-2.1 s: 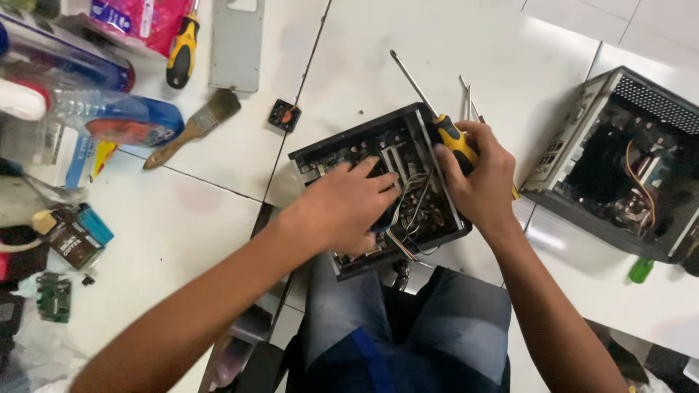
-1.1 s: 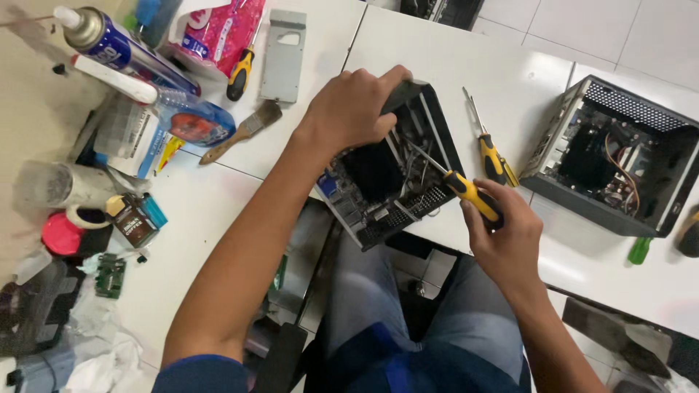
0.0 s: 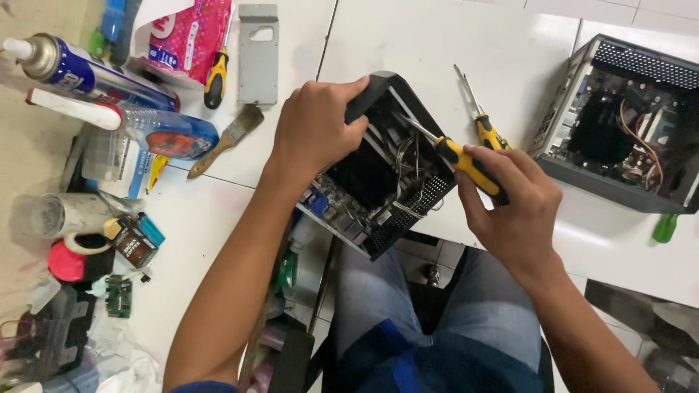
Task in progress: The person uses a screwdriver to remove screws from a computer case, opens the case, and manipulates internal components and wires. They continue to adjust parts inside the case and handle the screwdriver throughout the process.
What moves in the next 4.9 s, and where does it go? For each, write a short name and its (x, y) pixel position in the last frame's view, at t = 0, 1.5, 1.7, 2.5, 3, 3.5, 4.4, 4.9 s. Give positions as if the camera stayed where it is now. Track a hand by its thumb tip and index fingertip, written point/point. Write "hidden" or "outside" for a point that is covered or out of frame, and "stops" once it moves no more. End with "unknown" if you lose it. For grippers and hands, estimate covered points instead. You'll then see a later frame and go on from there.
open black mini computer case with pale wires: (377, 166) (407, 168) (407, 171) (408, 170) (410, 170) (411, 168) (401, 176) (401, 172)
large yellow and black screwdriver: (454, 155) (428, 86) (429, 85) (428, 92) (408, 105) (427, 95) (407, 101) (433, 96)
left hand: (350, 115)/(365, 84) (397, 111)/(403, 106) (413, 120)/(408, 100) (391, 123)/(414, 113) (393, 123)/(416, 112) (394, 124)/(410, 120) (407, 116)/(420, 82) (439, 105)/(449, 78)
right hand: (462, 168)/(465, 148) (428, 92)/(435, 74) (430, 92)/(436, 74) (423, 102)/(440, 83) (402, 98)/(442, 96) (419, 95)/(449, 95) (404, 93)/(419, 90) (422, 84)/(440, 86)

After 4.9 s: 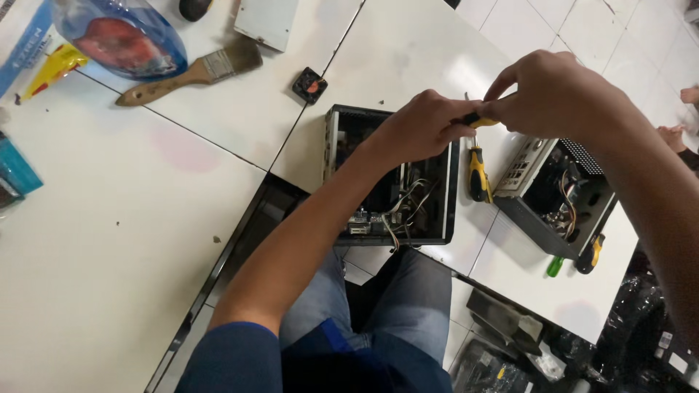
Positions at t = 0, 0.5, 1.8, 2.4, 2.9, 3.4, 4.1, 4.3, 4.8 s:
open black mini computer case with pale wires: (391, 178) (391, 178) (391, 178) (391, 178) (392, 166) (393, 162) (401, 168) stops
large yellow and black screwdriver: (476, 119) (480, 120) (474, 104) (472, 105) (464, 97) (475, 90) (474, 99) (475, 100) (469, 102)
left hand: (473, 128)/(490, 108) (478, 142)/(484, 120) (457, 116)/(469, 104) (459, 113)/(464, 102) (433, 96)/(452, 85) (417, 86)/(429, 71) (427, 106)/(420, 101) (409, 108)/(417, 94) (402, 99)/(414, 95)
right hand: (484, 106)/(490, 113) (482, 123)/(495, 107) (472, 111)/(489, 98) (473, 116)/(489, 98) (465, 110)/(481, 93) (529, 83)/(549, 86) (466, 97)/(487, 101) (466, 98)/(488, 100) (463, 102)/(479, 108)

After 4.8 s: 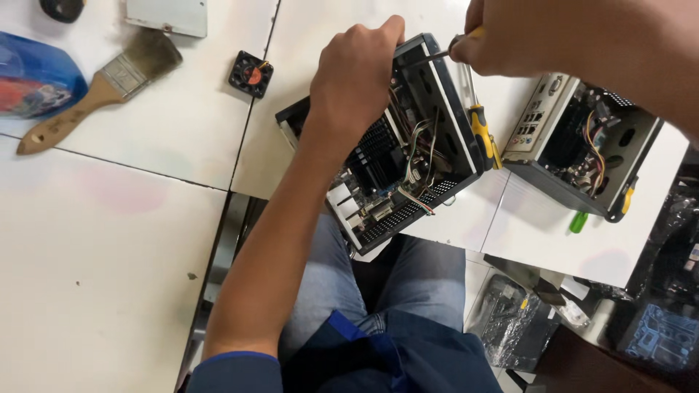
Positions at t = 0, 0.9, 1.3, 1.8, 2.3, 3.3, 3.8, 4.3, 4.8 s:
open black mini computer case with pale wires: (386, 140) (380, 140) (378, 141) (381, 140) (385, 137) (387, 146) (387, 145) (370, 139) (370, 161)
large yellow and black screwdriver: (461, 48) (481, 31) (479, 41) (470, 47) (485, 39) (492, 63) (456, 54) (499, 178) (455, 198)
left hand: (372, 64)/(386, 57) (358, 74)/(388, 53) (364, 67)/(391, 51) (381, 57)/(397, 51) (379, 58)/(401, 46) (381, 62)/(406, 53) (388, 62)/(404, 53) (411, 84)/(413, 44) (489, 180)/(488, 125)
right hand: (453, 51)/(475, 54) (474, 45)/(482, 29) (479, 54)/(486, 29) (524, 43)/(514, 37) (476, 53)/(514, 38) (502, 68)/(512, 49) (477, 52)/(500, 48) (499, 194)/(507, 176) (456, 224)/(485, 194)

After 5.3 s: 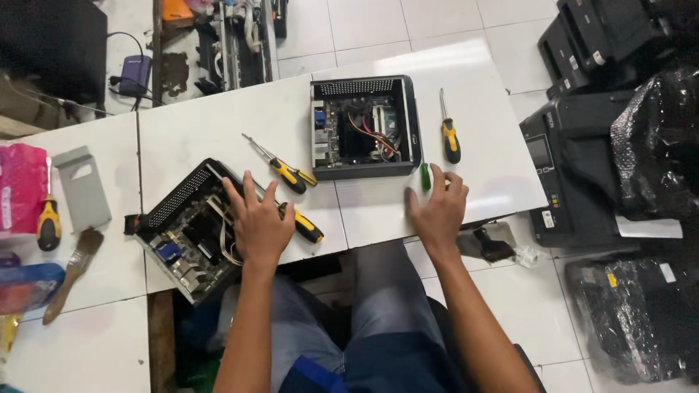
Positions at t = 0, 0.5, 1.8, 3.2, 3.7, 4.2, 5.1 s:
open black mini computer case with pale wires: (202, 231) (200, 234) (213, 225) (215, 225) (212, 225) (208, 230) (216, 227)
green-handled screwdriver: (425, 175) (460, 163) (165, 148) (197, 139) (194, 155) (189, 167) (255, 158)
left hand: (292, 211)/(275, 186) (289, 210)/(274, 186) (232, 219)/(221, 204) (233, 219)/(223, 202) (233, 220)/(221, 202) (233, 224)/(222, 211) (234, 212)/(219, 187)
right hand: (412, 191)/(430, 168) (464, 159)/(464, 154) (150, 150)/(145, 149) (177, 136)/(204, 125) (193, 160)/(208, 140) (192, 156)/(204, 152) (258, 172)/(252, 162)

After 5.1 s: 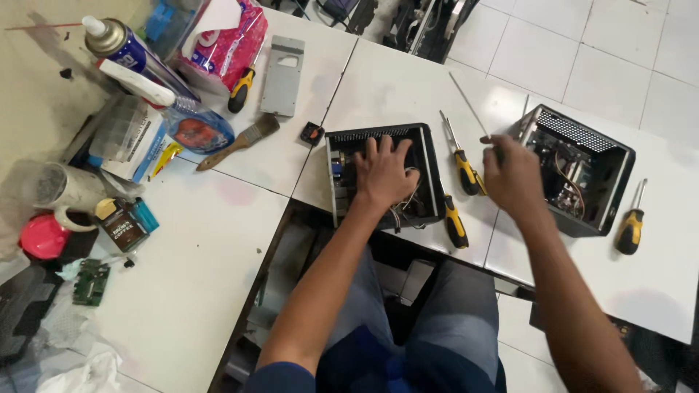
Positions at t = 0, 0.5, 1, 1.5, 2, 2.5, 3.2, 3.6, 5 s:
large yellow and black screwdriver: (452, 218) (453, 218) (453, 217) (452, 217) (453, 216) (456, 216) (453, 219) (452, 220) (478, 168)
green-handled screwdriver: (491, 145) (453, 197) stops
left hand: (410, 174)/(408, 145) (403, 161)/(400, 156) (395, 142)/(391, 128) (398, 145)/(392, 131) (391, 144)/(391, 130) (400, 142)/(392, 129) (407, 141)/(392, 131) (410, 140)/(391, 132) (390, 140)/(392, 131)
right hand: (481, 158)/(480, 145) (453, 203)/(451, 187) (444, 223)/(455, 203) (446, 222)/(455, 205) (449, 220)/(457, 206) (455, 220)/(460, 211) (449, 220)/(454, 213) (446, 221)/(453, 213) (481, 166)/(494, 165)

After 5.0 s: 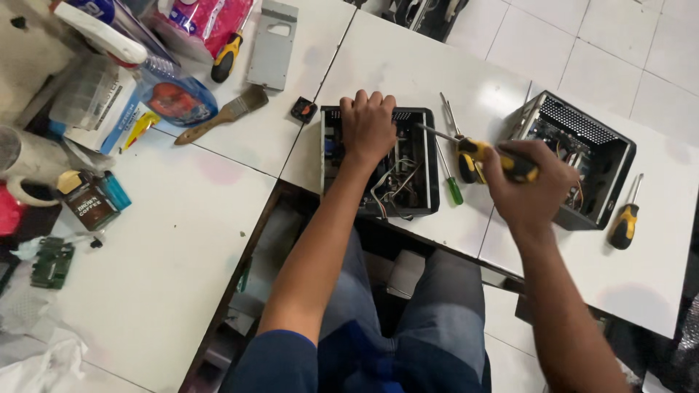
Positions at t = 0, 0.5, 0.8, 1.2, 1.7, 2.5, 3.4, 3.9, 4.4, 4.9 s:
large yellow and black screwdriver: (483, 152) (452, 100) (450, 98) (447, 96) (575, 147) (475, 214) (479, 222) stops
left hand: (388, 120)/(389, 111) (381, 115)/(388, 114) (382, 116)/(388, 114) (382, 116)/(388, 113) (407, 162)/(404, 125) (392, 182)/(381, 143) (387, 159)/(364, 132) (387, 166)/(359, 134) (385, 165)/(374, 123) (413, 159)/(392, 129)
right hand: (486, 150)/(500, 149) (440, 91)/(455, 92) (442, 87)/(455, 91) (441, 85)/(457, 90) (580, 134)/(592, 135) (446, 196)/(457, 181) (447, 199)/(460, 190) stops

